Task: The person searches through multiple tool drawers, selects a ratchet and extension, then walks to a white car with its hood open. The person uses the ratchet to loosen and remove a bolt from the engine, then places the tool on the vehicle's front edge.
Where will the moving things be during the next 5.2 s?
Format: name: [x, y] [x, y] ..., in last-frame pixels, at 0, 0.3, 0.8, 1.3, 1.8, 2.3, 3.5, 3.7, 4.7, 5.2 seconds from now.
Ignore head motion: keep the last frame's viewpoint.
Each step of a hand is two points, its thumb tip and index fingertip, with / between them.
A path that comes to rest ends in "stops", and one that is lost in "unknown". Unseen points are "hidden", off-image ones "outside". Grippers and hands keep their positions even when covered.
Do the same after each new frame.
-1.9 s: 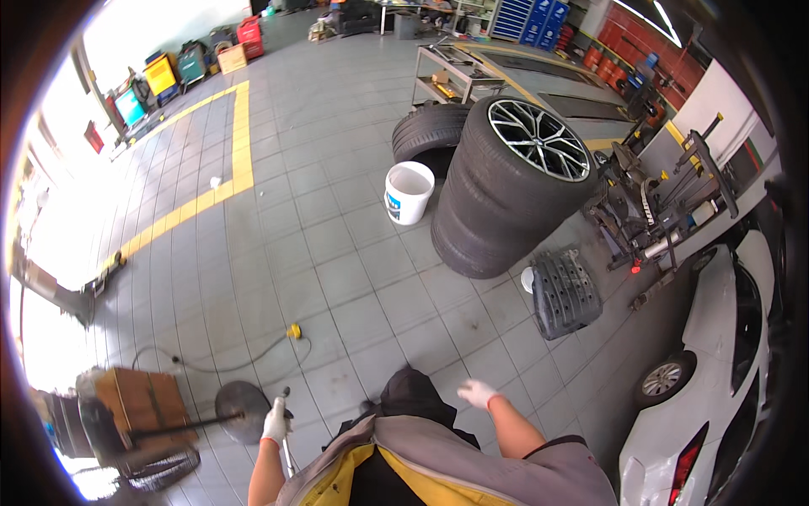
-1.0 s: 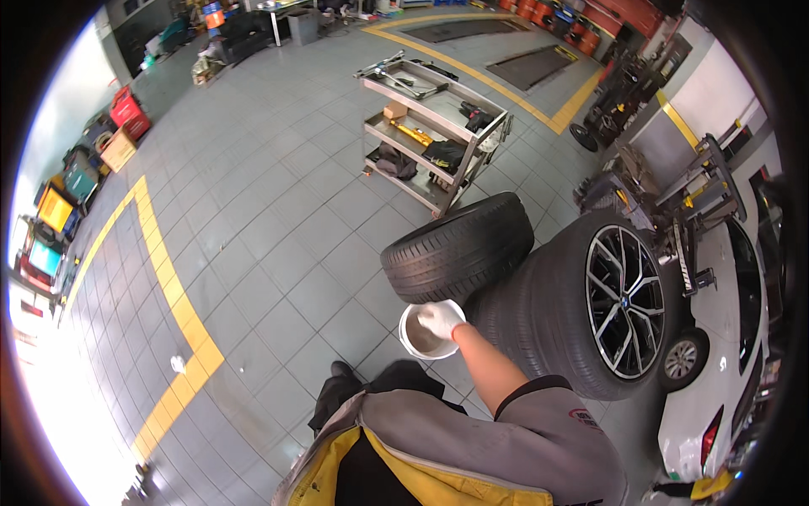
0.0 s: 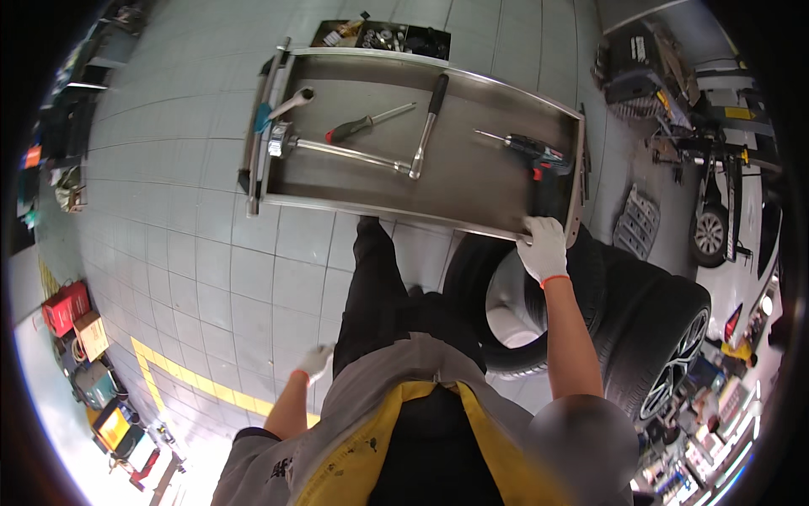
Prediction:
ratchet wrench with green handle and extension: [305, 382] [263, 312] [242, 271] [388, 361] [484, 404] [502, 477] outside outside outside outside
left hand: [334, 344]/[328, 349] [304, 304]/[294, 305] [299, 272]/[283, 268] [354, 268]/[349, 252] [472, 409]/[475, 402] [497, 479]/[503, 473] outside outside outside outside
right hand: [521, 238]/[523, 221] [482, 256]/[482, 237] [470, 256]/[482, 235] [398, 443]/[394, 440] [346, 448]/[341, 441] [405, 478]/[404, 472] outside outside outside outside

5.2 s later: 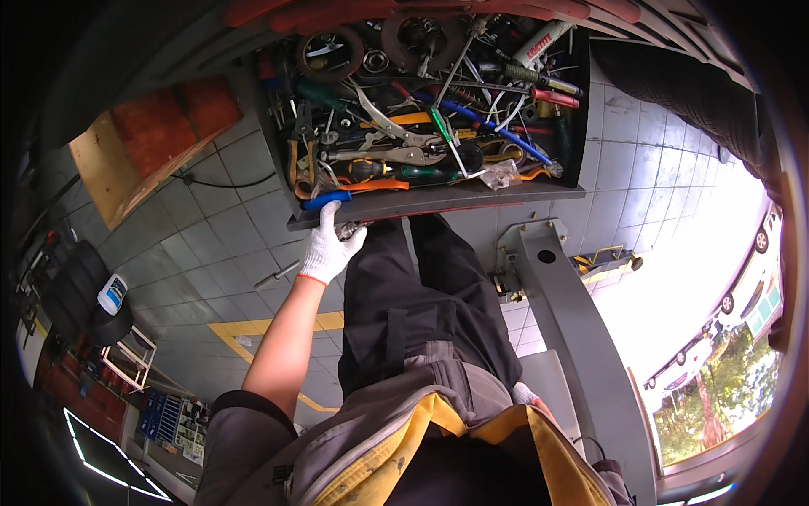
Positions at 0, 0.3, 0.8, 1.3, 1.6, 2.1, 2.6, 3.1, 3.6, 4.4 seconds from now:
ratchet wrench with green handle and extension: [344, 231] [344, 232] [347, 232] [347, 231] [348, 233] [348, 233] [352, 236] [349, 235] [352, 236] [418, 280]
blue rubber hose: [487, 124] [487, 124] [487, 124] [487, 124] [487, 124] [469, 125] [463, 164] [483, 190] [469, 174] [437, 116]
left hand: [362, 231]/[337, 202] [363, 232]/[335, 201] [365, 234]/[335, 203] [368, 233]/[341, 208] [370, 235]/[344, 208] [368, 236]/[343, 208] [369, 242]/[342, 210] [367, 241]/[342, 209] [371, 238]/[344, 206] [445, 299]/[422, 278]
right hand: [496, 368]/[495, 362] [497, 374]/[496, 368] [484, 370]/[482, 363] [491, 351]/[490, 335] [514, 291]/[512, 282] [502, 166]/[511, 159] [534, 256]/[530, 247] [548, 283]/[550, 284] [557, 269]/[557, 256] [438, 286]/[407, 252]

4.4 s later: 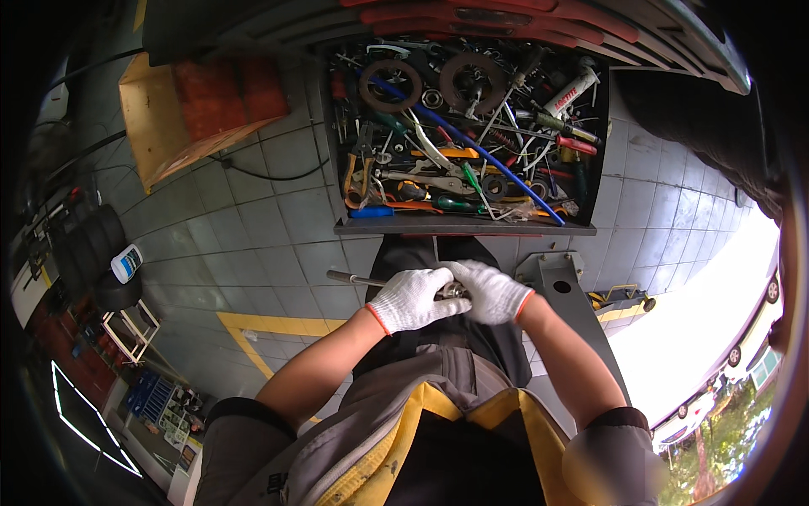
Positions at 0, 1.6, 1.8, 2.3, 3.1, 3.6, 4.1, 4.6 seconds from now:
ratchet wrench with green handle and extension: [445, 290] [524, 301] [526, 292] [546, 291] [544, 295] [545, 300] [545, 295] [507, 279]
drawer with wrenches and hammer: hidden hidden hidden [472, 33] [473, 141] [481, 136] hidden hidden
left hand: [466, 307]/[449, 288] [329, 204]/[347, 213] [331, 222]/[340, 229] [305, 31]/[325, 36] [339, 260]/[357, 265] [325, 234]/[337, 237] [343, 79]/[353, 90] [505, 293]/[501, 282]
right hand: [461, 298]/[438, 264] [516, 309]/[523, 294] [517, 300]/[523, 288] [536, 303]/[544, 286] [535, 304]/[541, 290] [534, 308]/[538, 294] [534, 305]/[542, 289] [509, 291]/[496, 282]

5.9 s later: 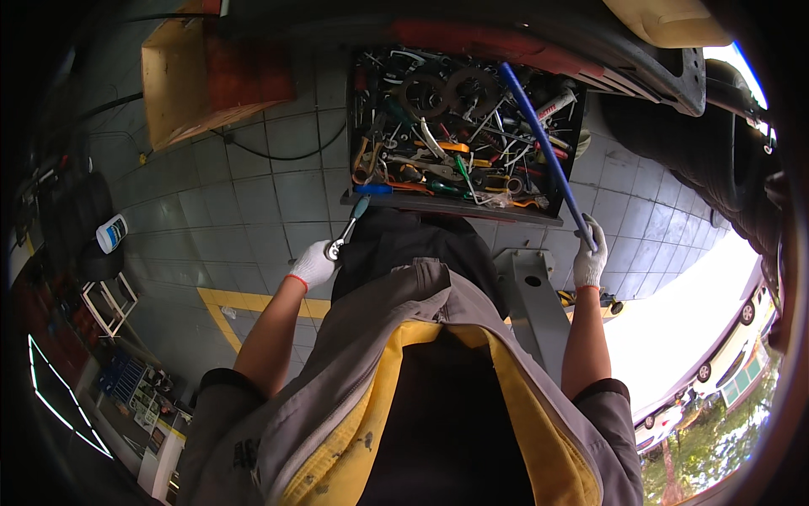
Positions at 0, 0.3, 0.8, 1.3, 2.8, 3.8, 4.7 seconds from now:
ratchet wrench with green handle and extension: [341, 240] [333, 251] [333, 248] [327, 247] [308, 312] [253, 314] [179, 316]
blue rubber hose: [547, 149] [528, 262] [486, 210] [485, 177] [472, 254] [373, 197] [175, 198]
drawer of jumbled tools: [461, 137] [461, 137] [461, 137] [461, 137] [445, 169] [403, 161] hidden
left hand: [343, 253]/[336, 252] [337, 266]/[330, 265] [338, 259]/[335, 255] [327, 259]/[327, 250] [314, 320]/[318, 318] [255, 320]/[257, 318] [179, 313]/[185, 315]
right hand: [588, 227]/[583, 220] [582, 217]/[579, 209] [563, 218]/[566, 209] [516, 214]/[523, 213] [480, 243]/[465, 257] [387, 251]/[390, 252] [165, 208]/[168, 208]

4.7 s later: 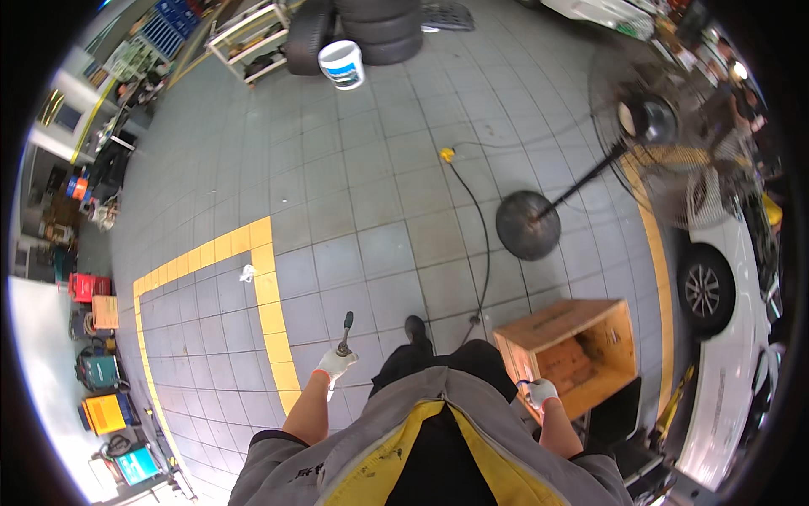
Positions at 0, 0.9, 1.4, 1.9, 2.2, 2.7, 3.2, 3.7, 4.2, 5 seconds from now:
ratchet wrench with green handle and extension: [344, 344] [373, 154] [416, 47] [506, 31] [565, 41] [643, 56] [691, 86] [711, 109] [741, 132] hidden
blue rubber hose: [525, 382] [512, 113] [539, 129] [595, 96] [659, 84] [663, 117] [709, 147] [749, 164] [737, 177] [743, 172]
left hand: [356, 355]/[351, 359] [375, 151]/[371, 165] [417, 42]/[407, 50] [508, 27]/[499, 29] [567, 40]/[560, 42] [647, 56]/[639, 56] [694, 85]/[689, 87] [712, 108]/[708, 107] [742, 129]/[740, 130] unknown
right hand: [527, 387]/[525, 388] [527, 116]/[525, 118] [530, 142]/[528, 142] [596, 101]/[593, 104] [636, 81]/[637, 84] [662, 121]/[660, 122] [707, 148]/[707, 151] [744, 164]/[746, 168] [734, 174]/[735, 177] [781, 209]/[782, 216]

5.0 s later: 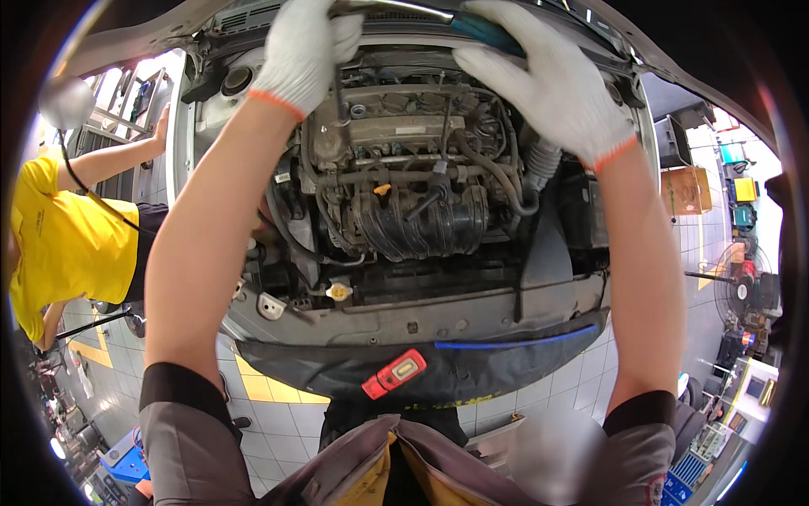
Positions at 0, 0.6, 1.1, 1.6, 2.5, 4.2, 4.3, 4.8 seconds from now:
ratchet wrench with green handle and extension: [379, 6] [348, 67] [364, 54] [378, 52] stops
left hand: outside outside/[351, 1] [347, 36]/[353, 46] [358, 35]/[362, 43] [368, 46]/[364, 53] [352, 36]/[358, 44] stops
right hand: [482, 49]/[488, 15] [413, 27]/[428, 20] [392, 67]/[403, 64] [403, 59]/[411, 55] [399, 53]/[415, 58] [419, 48]/[423, 52] [411, 61]/[418, 61] [419, 55]/[425, 58]

